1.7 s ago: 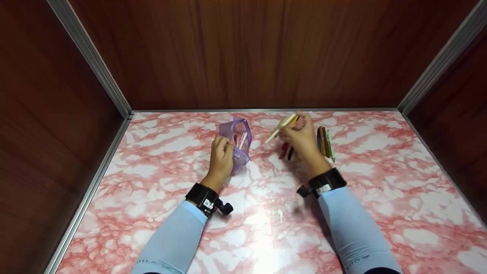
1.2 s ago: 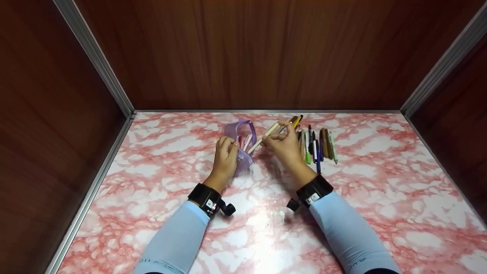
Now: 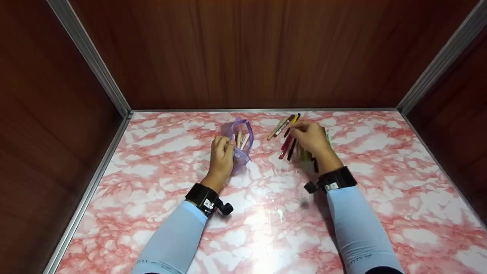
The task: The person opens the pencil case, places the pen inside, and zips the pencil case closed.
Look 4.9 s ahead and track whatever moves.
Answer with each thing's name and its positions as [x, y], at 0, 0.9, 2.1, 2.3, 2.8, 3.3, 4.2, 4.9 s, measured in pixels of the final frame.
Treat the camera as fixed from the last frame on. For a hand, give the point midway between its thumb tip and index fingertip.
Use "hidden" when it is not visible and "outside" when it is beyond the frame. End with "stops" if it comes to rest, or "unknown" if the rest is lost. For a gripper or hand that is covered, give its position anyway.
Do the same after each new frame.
pale green pen: [328, 137] [328, 137] [332, 142] [334, 140] [330, 133] [311, 125] [267, 127] [246, 143]
right hand: [294, 126] [335, 132] [337, 138] [338, 137] [338, 120] [321, 110] [277, 115] [251, 140]

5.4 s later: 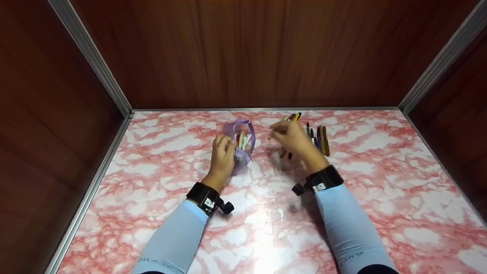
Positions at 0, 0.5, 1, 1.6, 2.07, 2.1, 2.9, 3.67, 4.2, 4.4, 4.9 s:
brown pen: [326, 142] [326, 142] [326, 142] [328, 142] [328, 142] [328, 142] [327, 134] [290, 125] [263, 132] [258, 137] [248, 144]
right hand: [274, 129] [317, 119] [329, 129] [332, 135] [332, 140] [332, 141] [332, 125] [300, 111] [275, 122] [268, 128] [251, 145]

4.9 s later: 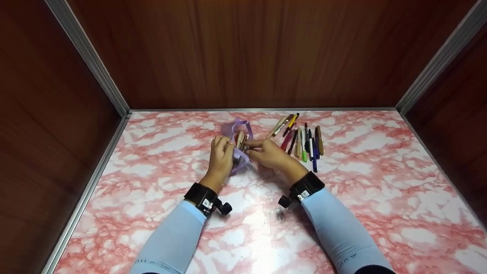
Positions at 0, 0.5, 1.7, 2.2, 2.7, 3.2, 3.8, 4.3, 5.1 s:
golden-brown pen: [320, 141] [320, 141] [320, 141] [320, 141] [322, 141] [324, 140] [322, 130] [292, 126] [252, 140]
right hand: [249, 146] [263, 141] [325, 128] [322, 131] [324, 138] [328, 136] [330, 115] [303, 111] [262, 130]

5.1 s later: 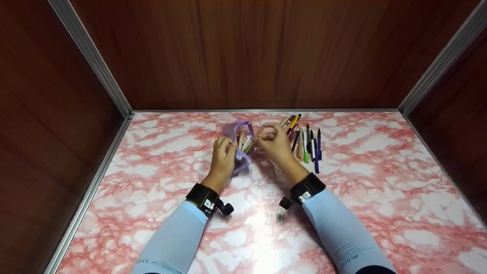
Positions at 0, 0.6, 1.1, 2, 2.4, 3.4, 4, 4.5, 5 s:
blue pen with dark grip: [320, 144] [320, 144] [320, 144] [320, 144] [320, 144] [322, 140] [310, 131] [281, 133] [262, 138]
right hand: [263, 131] [262, 137] [298, 124] [328, 130] [327, 130] [323, 135] [318, 116] [293, 118] [275, 127]

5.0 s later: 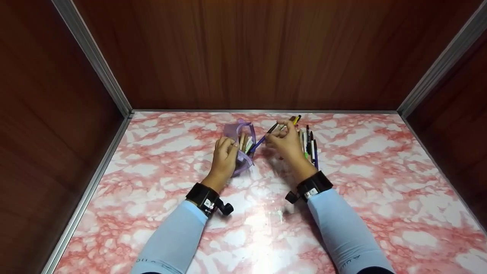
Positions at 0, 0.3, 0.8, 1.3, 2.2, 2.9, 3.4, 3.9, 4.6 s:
blue pen with dark grip: [263, 139] [252, 145] [248, 147] stops
blue pen: [316, 155] [316, 155] [316, 155] [316, 155] [316, 155] [317, 157] [317, 156] [318, 156] [289, 133]
right hand: [275, 127] [262, 136] [257, 145] [287, 130] [321, 135] [322, 139] [319, 140] [321, 142] [301, 117]

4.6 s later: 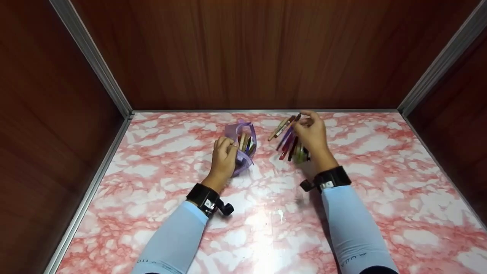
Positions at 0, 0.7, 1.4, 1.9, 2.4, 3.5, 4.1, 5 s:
blue pen: [288, 132] [261, 137] [247, 147] stops
right hand: [301, 116] [274, 124] [251, 142] [267, 135] [312, 125] [318, 134] [316, 136] [319, 138]

